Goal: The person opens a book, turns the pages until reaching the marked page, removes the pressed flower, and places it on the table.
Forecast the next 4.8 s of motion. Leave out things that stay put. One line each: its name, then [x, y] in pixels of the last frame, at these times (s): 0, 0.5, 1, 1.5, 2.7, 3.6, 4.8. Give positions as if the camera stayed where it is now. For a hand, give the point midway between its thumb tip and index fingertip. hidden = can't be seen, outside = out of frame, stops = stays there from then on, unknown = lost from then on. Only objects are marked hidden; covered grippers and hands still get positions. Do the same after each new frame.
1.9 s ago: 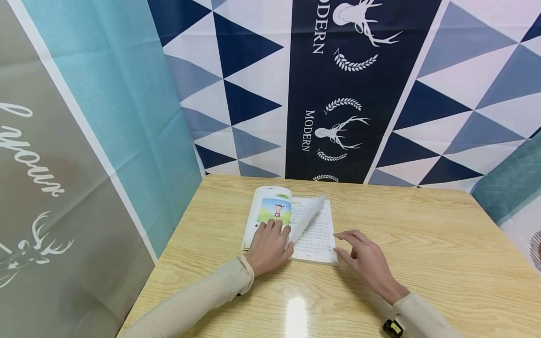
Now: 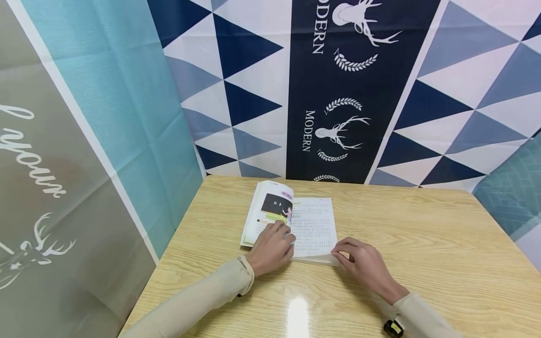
left hand: [301, 244] [304, 242] [298, 222] [290, 227] [303, 250] [292, 223] [302, 249]
right hand: [342, 255] [342, 243] [341, 256] [342, 263] [341, 253] stops

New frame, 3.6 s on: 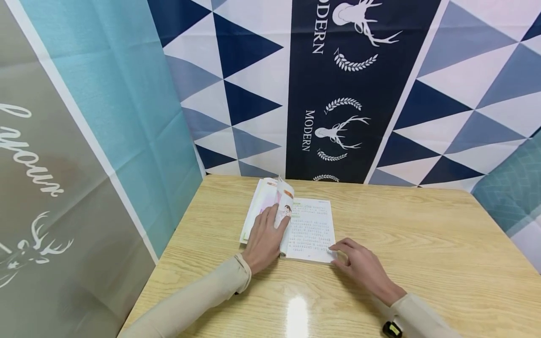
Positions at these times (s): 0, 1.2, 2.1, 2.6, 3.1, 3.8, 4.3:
left hand: [293, 223] [303, 250] [291, 222] [286, 232] [294, 238] [301, 246] [294, 225]

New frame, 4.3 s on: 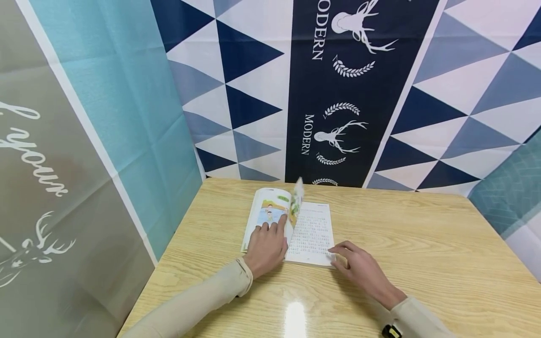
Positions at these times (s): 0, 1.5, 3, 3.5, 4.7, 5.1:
left hand: [293, 227] [303, 254] [290, 238] [302, 254] [290, 228] [289, 236]

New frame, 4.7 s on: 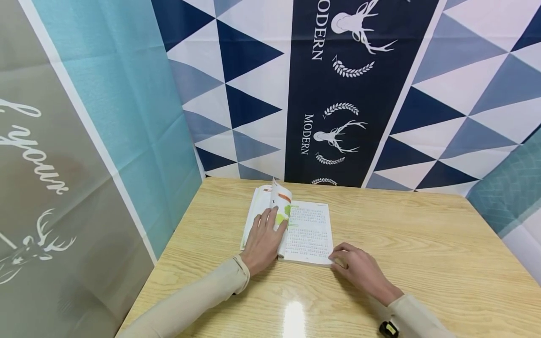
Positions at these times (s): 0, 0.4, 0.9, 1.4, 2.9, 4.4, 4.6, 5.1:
left hand: [289, 226] [288, 235] [300, 247] [299, 243] [290, 238] [292, 221] [288, 222] [288, 235]
right hand: [339, 263] [339, 260] [339, 258] [340, 246] [339, 259] stops

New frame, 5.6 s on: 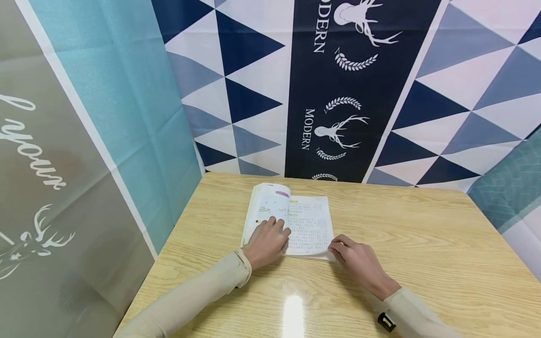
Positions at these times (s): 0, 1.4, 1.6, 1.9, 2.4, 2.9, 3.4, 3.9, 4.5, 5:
left hand: [295, 237] [288, 224] [290, 226] [293, 233] [302, 244] [298, 235] [291, 220] [287, 227] [293, 234] [299, 243]
right hand: [339, 250] [338, 257] [338, 258] [339, 254] [338, 253] [339, 238] [336, 256] unknown

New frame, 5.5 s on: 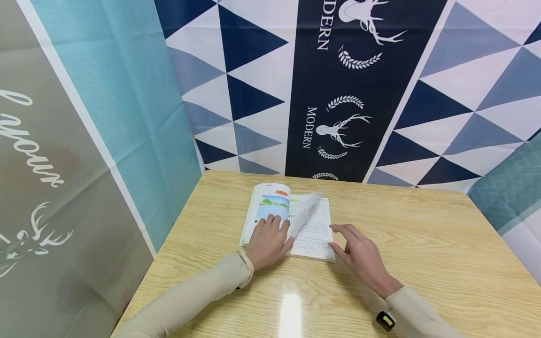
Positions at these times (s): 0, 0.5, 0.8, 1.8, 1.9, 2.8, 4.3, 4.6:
left hand: [298, 230] [291, 218] [289, 223] [301, 243] [301, 244] [297, 221] [305, 245] [302, 239]
right hand: [339, 238] [338, 252] [338, 257] [340, 253] [339, 253] [340, 245] [340, 252] [339, 241]

